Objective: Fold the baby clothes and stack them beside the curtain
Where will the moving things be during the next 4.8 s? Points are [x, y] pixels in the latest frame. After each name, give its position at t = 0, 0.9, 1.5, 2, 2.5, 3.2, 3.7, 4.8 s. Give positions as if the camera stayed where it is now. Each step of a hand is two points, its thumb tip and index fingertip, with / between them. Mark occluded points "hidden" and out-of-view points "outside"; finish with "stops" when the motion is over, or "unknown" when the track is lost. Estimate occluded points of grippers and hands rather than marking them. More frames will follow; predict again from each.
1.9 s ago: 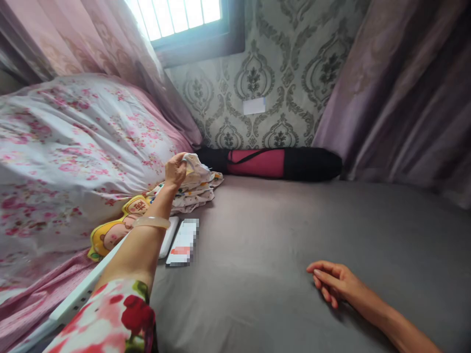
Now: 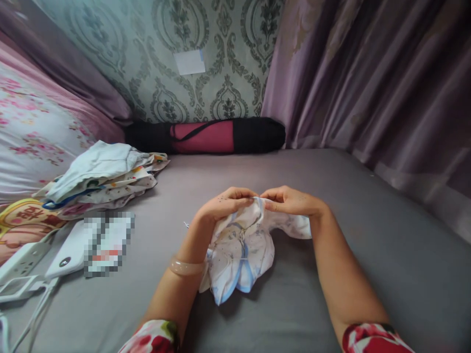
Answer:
white baby shirt with blue trim: [243, 245] [258, 227] [258, 224] [256, 221] [247, 212] [245, 203] [245, 182] [246, 182]
left hand: [256, 203]/[260, 204] [235, 201]/[233, 200] [238, 186]/[239, 183] [236, 183]/[235, 181] [215, 164]/[209, 166] [213, 147]/[207, 152] [214, 144]/[211, 147] [197, 147]/[196, 145]
right hand: [263, 206]/[256, 207] [293, 176]/[292, 182] [288, 177]/[288, 182] [285, 180]/[284, 184] [294, 182]/[285, 180] [288, 162]/[286, 159] [289, 151]/[282, 153] [306, 150]/[297, 148]

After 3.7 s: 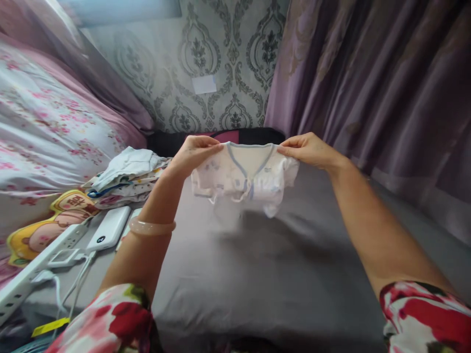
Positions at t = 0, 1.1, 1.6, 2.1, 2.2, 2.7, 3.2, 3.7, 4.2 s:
white baby shirt with blue trim: [247, 176] [247, 175] [256, 246] [256, 226] [254, 223] [253, 205] [253, 205] stops
left hand: [224, 144]/[222, 148] [214, 146]/[213, 144] [225, 183]/[223, 186] [233, 190]/[230, 192] [233, 188]/[230, 191] [233, 178]/[231, 180] [234, 179]/[230, 180] [228, 172]/[224, 180] [216, 193]/[211, 196]
right hand: [279, 149]/[276, 153] [290, 148]/[285, 148] [282, 184]/[280, 187] [270, 193]/[272, 195] [268, 191]/[271, 193] [265, 178]/[268, 180] [257, 183]/[258, 181] [262, 175]/[261, 173] [296, 192]/[299, 195]

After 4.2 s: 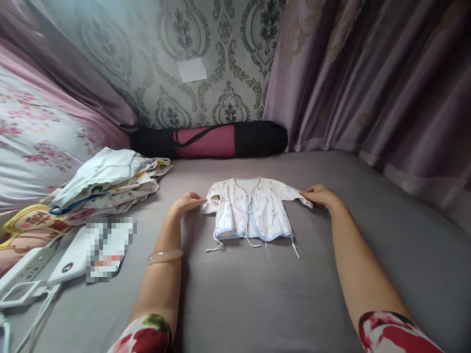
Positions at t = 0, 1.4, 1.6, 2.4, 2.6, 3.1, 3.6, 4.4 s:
left hand: [209, 201]/[203, 203] [189, 189]/[193, 184] [189, 191]/[193, 184] [221, 190]/[225, 188] [219, 192]/[220, 186] [218, 191]/[216, 184] [235, 204]/[237, 206] [238, 217]/[240, 221]
right hand: [300, 195]/[303, 199] [315, 185]/[311, 180] [315, 186]/[310, 182] [274, 188]/[271, 181] [276, 189]/[274, 182] [297, 186]/[298, 183] [283, 187]/[280, 188] [254, 217]/[252, 218]

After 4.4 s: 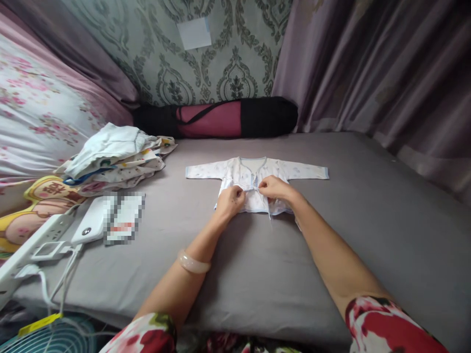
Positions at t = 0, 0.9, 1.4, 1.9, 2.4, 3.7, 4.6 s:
left hand: [244, 194]/[245, 198] [269, 216]/[267, 217] [242, 172]/[248, 174] [247, 171]/[252, 172] [250, 168]/[253, 167] [254, 177]/[250, 168] [264, 202]/[258, 186]
right hand: [259, 194]/[257, 196] [254, 187]/[248, 181] [263, 178]/[261, 185] [253, 199]/[249, 190] [253, 200]/[247, 192] [261, 199]/[260, 201] [292, 205]/[301, 216]

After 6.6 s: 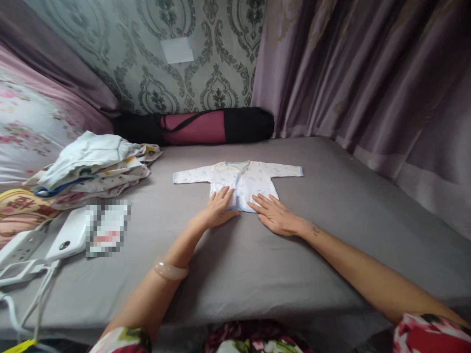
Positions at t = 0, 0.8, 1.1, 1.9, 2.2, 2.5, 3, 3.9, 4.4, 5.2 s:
left hand: [238, 212]/[234, 190] [200, 212]/[199, 213] [185, 201]/[185, 201] [215, 189]/[213, 191] [218, 210]/[212, 202] [215, 214]/[214, 197] [211, 211]/[216, 201] [239, 190]/[240, 182] [245, 198]/[243, 188] [246, 198]/[244, 187]
right hand: [259, 217]/[248, 205] [231, 200]/[234, 187] [218, 217]/[218, 201] [226, 217]/[219, 220] [246, 190]/[239, 189] [245, 193]/[239, 191] [242, 198]/[237, 196] [239, 218]/[230, 224] [239, 164]/[236, 166] [233, 171]/[232, 170]

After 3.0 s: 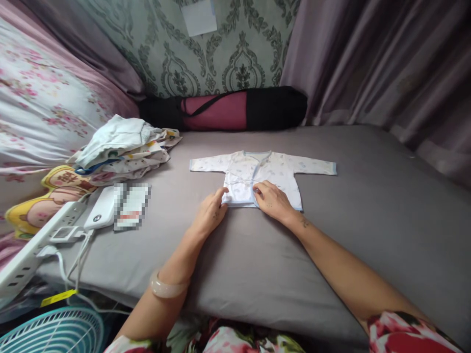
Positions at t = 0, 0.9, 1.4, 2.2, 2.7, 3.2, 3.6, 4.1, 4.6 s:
left hand: [224, 205]/[230, 194] [255, 186]/[258, 176] [262, 195]/[261, 183] [262, 194]/[261, 182] [262, 194]/[260, 182] [262, 195]/[259, 184] [262, 195]/[260, 182] [262, 195]/[260, 182] [265, 197]/[263, 184]
right hand: [258, 194]/[253, 191] [252, 219]/[241, 223] [258, 155]/[255, 157] [251, 162]/[251, 161] [243, 152]/[243, 153] [236, 153]/[243, 147] [257, 152]/[254, 156] [261, 160]/[256, 156] [267, 169]/[269, 160]

